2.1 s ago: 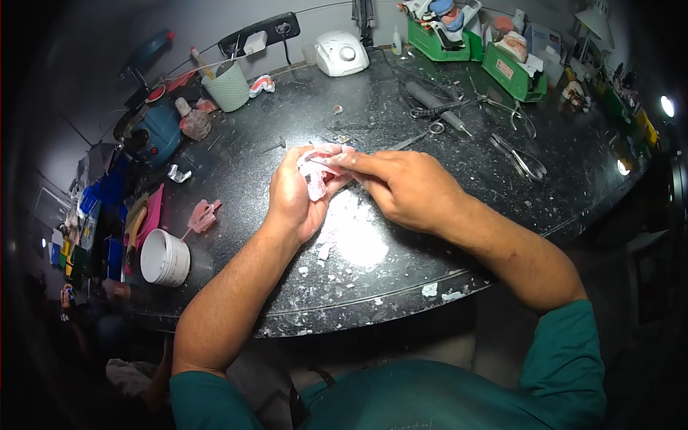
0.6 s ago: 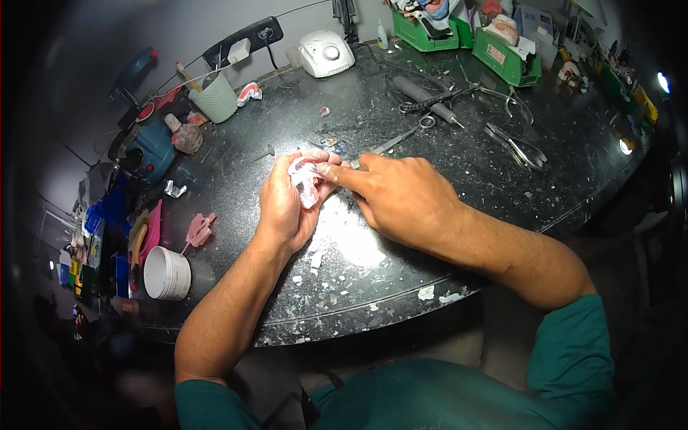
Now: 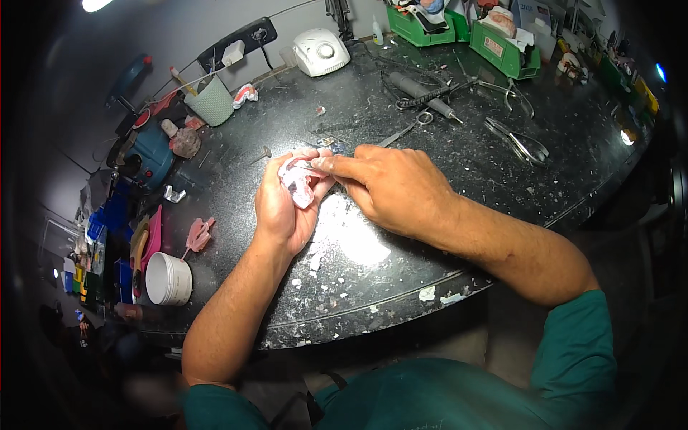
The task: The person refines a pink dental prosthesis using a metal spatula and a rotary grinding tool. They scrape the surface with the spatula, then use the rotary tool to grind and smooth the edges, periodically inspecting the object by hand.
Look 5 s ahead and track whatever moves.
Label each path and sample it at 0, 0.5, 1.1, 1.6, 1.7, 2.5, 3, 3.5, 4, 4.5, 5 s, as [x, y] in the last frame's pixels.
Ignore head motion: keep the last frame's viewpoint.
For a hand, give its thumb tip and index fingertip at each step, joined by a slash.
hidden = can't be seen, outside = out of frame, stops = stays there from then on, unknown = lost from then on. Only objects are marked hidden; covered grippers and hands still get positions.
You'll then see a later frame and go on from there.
pink dental prosthesis: [299, 180] [304, 182] [304, 177] [245, 158] [248, 161] [260, 167] [255, 163] [256, 165] [255, 165] [257, 165] [261, 165]
metal spatula with brown handle: [323, 171] [340, 174] [327, 169] [371, 102] [378, 99] [386, 104] [382, 132] stops
left hand: [283, 152]/[307, 154] [291, 156]/[317, 159] [290, 150]/[318, 150] [257, 141]/[260, 141] [262, 142]/[269, 148] [270, 149]/[285, 155] [266, 145]/[281, 154] [267, 144]/[281, 154] [269, 147]/[283, 156] [270, 147]/[284, 156] [278, 146]/[291, 155]
right hand: [349, 185]/[334, 164] [353, 192]/[340, 172] [357, 178]/[335, 163] [364, 118]/[369, 116] [371, 112]/[377, 113] [390, 120]/[374, 88] outside outside outside outside [396, 344]/[395, 343]

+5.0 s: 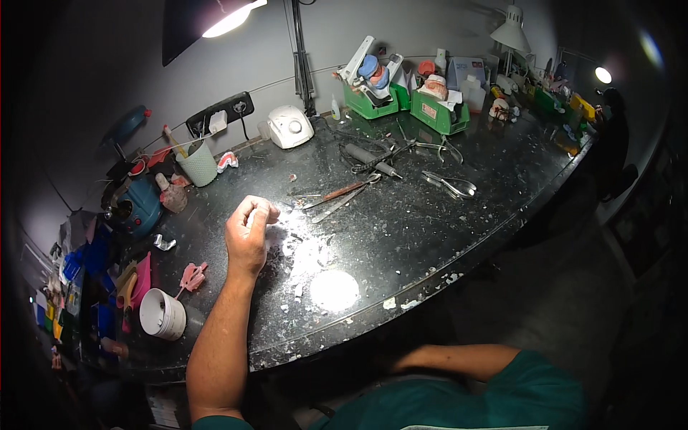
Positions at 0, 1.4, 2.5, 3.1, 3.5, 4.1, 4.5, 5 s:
left hand: [264, 203]/[274, 211] [265, 205]/[273, 213] [268, 197]/[275, 207] [254, 203]/[263, 214] [256, 204]/[263, 213] [256, 204]/[263, 212] [277, 204]/[279, 207] [267, 206]/[249, 170]
right hand: [375, 376]/[375, 377] [368, 369]/[363, 365] [434, 83]/[424, 96] [389, 105]/[391, 118] [378, 113]/[385, 127] [376, 114]/[386, 129] [352, 140]/[352, 115] [320, 179]/[306, 141]

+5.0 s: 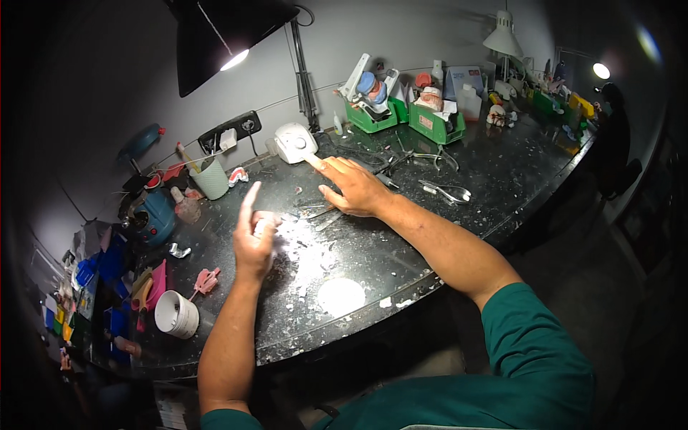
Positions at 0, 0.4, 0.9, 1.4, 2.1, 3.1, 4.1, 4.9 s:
pink dental prosthesis: hidden hidden hidden hidden hidden [346, 115] [327, 134] [308, 170]
left hand: [273, 216]/[257, 185] [268, 215]/[261, 191] [262, 216]/[267, 204] [265, 216]/[273, 210] [264, 217]/[273, 213] [341, 104]/[350, 106] [321, 129]/[328, 127] [300, 152]/[306, 158]
right hand: [321, 191]/[307, 158] [322, 186]/[309, 163] [334, 161]/[335, 168] [340, 152]/[344, 161] [338, 156]/[342, 164] [357, 128]/[356, 109] [336, 142]/[350, 122] [337, 161]/[342, 149]

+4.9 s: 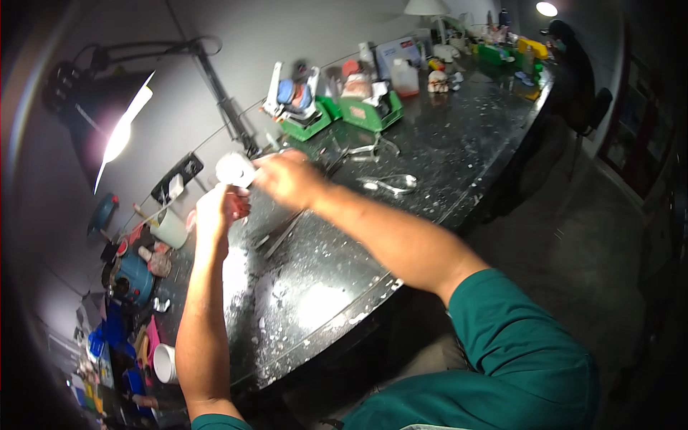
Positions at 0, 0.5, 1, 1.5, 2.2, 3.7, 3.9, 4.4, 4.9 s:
pink dental prosthesis: [235, 204] [206, 276] [210, 278] [215, 278] [220, 287] [226, 284] [224, 287] [228, 285] [223, 284]
metal spatula with brown handle: [286, 226] [281, 226] [246, 231] [240, 235] [232, 276] [234, 278] [232, 281] [236, 282] [232, 278]
left hand: [222, 190]/[231, 192] [187, 265]/[210, 256] [188, 264]/[215, 259] [191, 263]/[220, 259] [212, 266]/[226, 270] [219, 267]/[234, 266] [220, 270]/[234, 271] [228, 271]/[234, 281] [218, 268]/[227, 272]
right hand: [258, 188]/[262, 173] [276, 230]/[277, 225] [243, 238]/[231, 233] [240, 247]/[223, 240] [245, 280]/[235, 275] [246, 284]/[245, 278] [245, 286]/[245, 279] [249, 286]/[239, 276] [251, 283]/[236, 275]

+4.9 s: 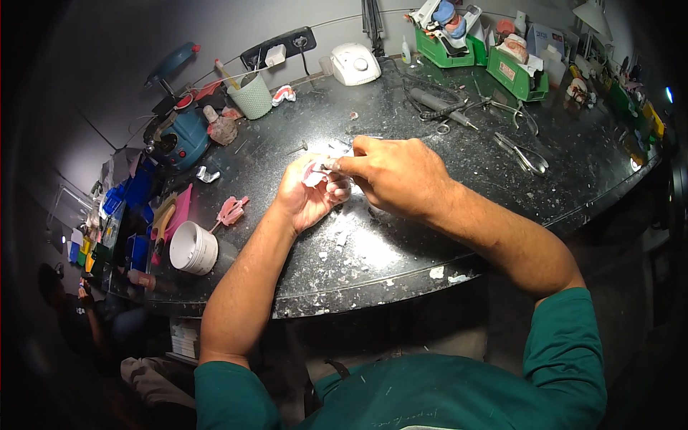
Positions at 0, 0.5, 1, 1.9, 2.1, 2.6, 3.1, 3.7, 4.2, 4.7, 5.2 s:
pink dental prosthesis: [317, 172] [296, 173] [289, 168] [283, 158] [284, 166] [277, 164] [280, 164] [291, 161] [311, 164] [312, 159] [313, 172]
metal spatula with brown handle: [335, 170] [308, 192] [294, 194] [286, 184] [290, 195] [280, 190] [287, 189] [344, 138] [402, 125] [411, 128] [411, 128]
left hand: [319, 152]/[331, 161] [271, 125]/[284, 159] [259, 123]/[284, 131] [256, 122]/[266, 147] [259, 119]/[271, 151] [246, 116]/[264, 151] [254, 119]/[274, 153] [264, 129]/[283, 146] [290, 141]/[328, 141] [294, 143]/[329, 147] [292, 128]/[336, 168]
right hand: [360, 186]/[345, 168] [348, 217]/[322, 187] [338, 229]/[315, 196] [321, 219]/[309, 195] [336, 228]/[320, 204] [326, 224]/[302, 192] [335, 225]/[313, 197] [349, 149]/[336, 130] [405, 128]/[394, 115] [441, 115]/[461, 105] [435, 118]/[458, 118]

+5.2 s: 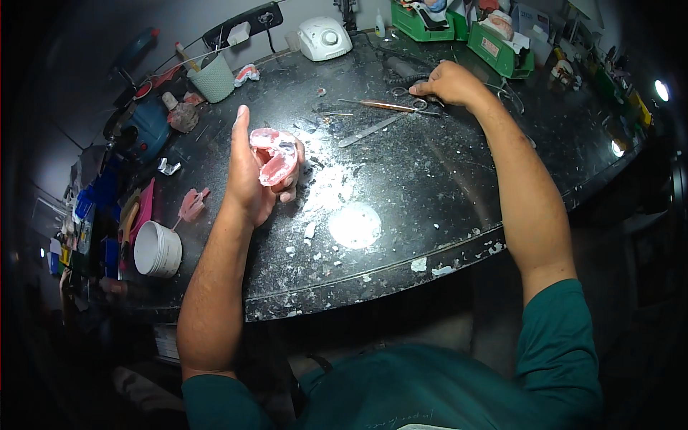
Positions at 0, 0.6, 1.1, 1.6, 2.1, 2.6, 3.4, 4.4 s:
pink dental prosthesis: [274, 156] [274, 112] [289, 130] [288, 127] [281, 134] [290, 141] stops
gray rotary grinding handpiece: [421, 77] [374, 109] [358, 152] [350, 146] [341, 160] [338, 172] stops
left hand: [249, 109]/[300, 150] [290, 121]/[280, 98] [309, 134]/[298, 108] [249, 108]/[307, 100] [240, 114]/[294, 122] [255, 116]/[298, 131] [261, 119]/[306, 134] [258, 117]/[300, 134]
right hand: [411, 93]/[436, 93] [334, 113]/[330, 99] [320, 147]/[313, 111] [305, 131]/[313, 111] [311, 159]/[312, 135] [312, 172]/[313, 148] [309, 176]/[318, 151] [313, 161]/[318, 141]

